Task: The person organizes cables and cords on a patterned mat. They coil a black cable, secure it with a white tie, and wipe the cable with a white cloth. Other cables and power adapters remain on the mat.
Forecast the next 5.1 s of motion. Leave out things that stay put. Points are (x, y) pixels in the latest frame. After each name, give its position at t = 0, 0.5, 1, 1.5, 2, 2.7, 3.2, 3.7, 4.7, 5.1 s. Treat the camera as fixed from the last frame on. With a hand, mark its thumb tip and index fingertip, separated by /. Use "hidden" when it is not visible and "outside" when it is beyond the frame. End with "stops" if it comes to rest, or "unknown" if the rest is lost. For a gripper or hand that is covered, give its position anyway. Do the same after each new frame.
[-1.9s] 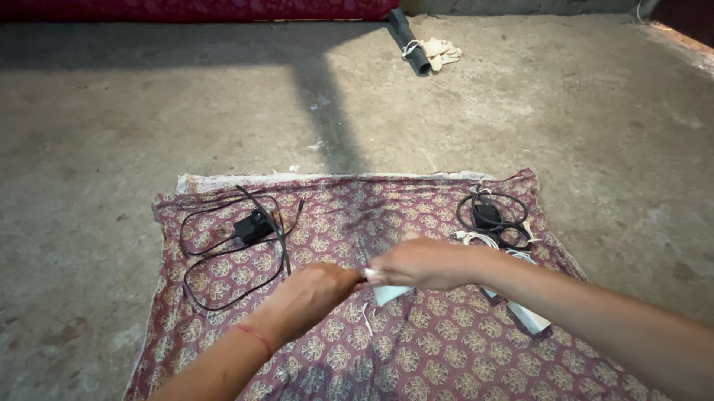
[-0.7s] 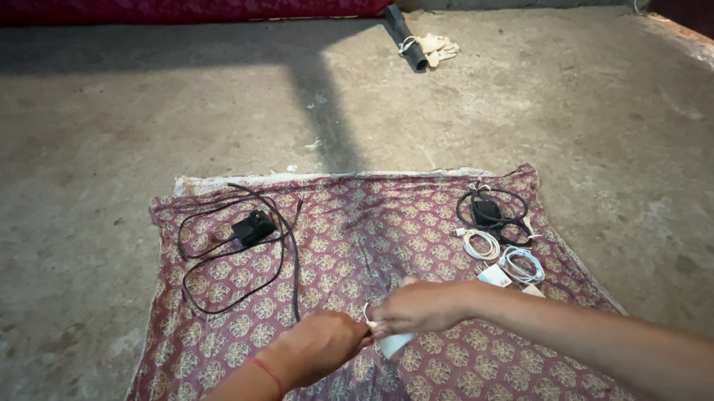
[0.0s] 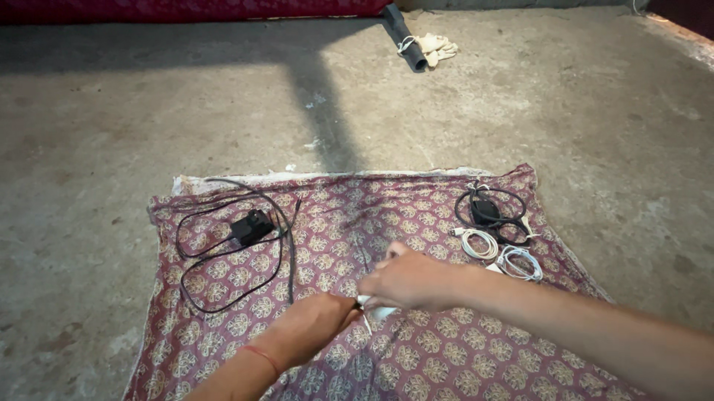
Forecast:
thick black cable: (292, 278) (286, 264) (284, 262) (282, 268) (286, 258) (280, 271) (275, 276) (272, 274) (270, 270) (288, 261)
small white cloth: (377, 309) (369, 287) (368, 281) (371, 273) (363, 258) (379, 259) (380, 270) (369, 256) (355, 278) (386, 275)
left hand: (359, 313)/(345, 319) (350, 290)/(338, 299) (346, 284)/(334, 290) (353, 276)/(344, 281) (346, 258)/(336, 266) (352, 264)/(349, 276) (356, 271)/(350, 286) (355, 268)/(352, 283) (350, 280)/(353, 288) (366, 283)/(357, 294)
right hand: (366, 306)/(380, 306) (362, 284)/(377, 283) (356, 273)/(368, 277) (362, 264)/(374, 274) (359, 251)/(374, 252) (374, 254)/(383, 256) (384, 270)/(384, 267) (375, 252)/(361, 248) (365, 276)/(354, 269) (392, 271)/(379, 263)

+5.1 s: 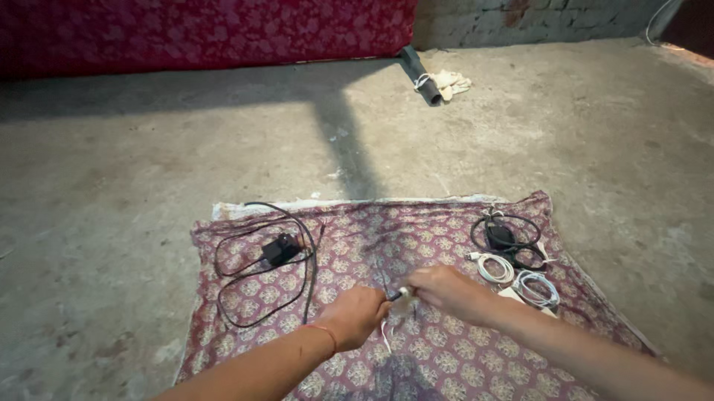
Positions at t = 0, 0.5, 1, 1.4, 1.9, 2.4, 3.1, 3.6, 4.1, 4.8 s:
thick black cable: (312, 284) (307, 299) (306, 304) (303, 294) (301, 286) (305, 279) (313, 273) (316, 260) (317, 245) (319, 241)
small white cloth: (405, 299) (401, 294) (397, 297) (405, 293) (396, 284) (397, 277) (394, 275) (387, 252) (374, 258) (378, 253)
left hand: (386, 307)/(378, 317) (395, 299)/(396, 314) (390, 296)/(393, 309) (392, 299)/(387, 310) (395, 281)/(380, 289) (390, 263)/(379, 265) (387, 276)/(378, 277) (372, 254)/(371, 254) (361, 260)/(359, 259) (364, 255)/(359, 252)
right hand: (411, 294)/(398, 287) (411, 290)/(404, 282) (405, 293)/(393, 283) (418, 293)/(408, 280) (402, 287)/(396, 278) (409, 276)/(398, 252) (405, 276)/(400, 265) (403, 257)/(406, 253) (408, 263)/(409, 260) (394, 260)/(390, 257)

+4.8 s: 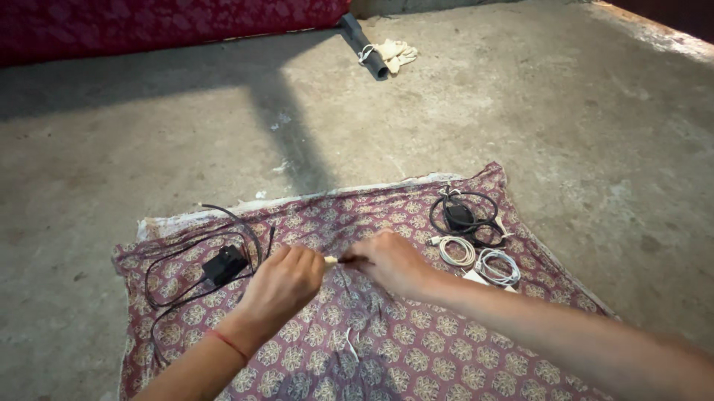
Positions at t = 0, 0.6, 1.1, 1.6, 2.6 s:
thick black cable: (260, 256) (259, 264) (263, 265) (257, 269) (260, 278)
small white cloth: (329, 262) (334, 270) (323, 285) (325, 282) (331, 276)
left hand: (313, 266)/(307, 263) (316, 276)/(315, 273) (314, 292)/(305, 288) (320, 288)/(312, 284) (329, 284)/(318, 282)

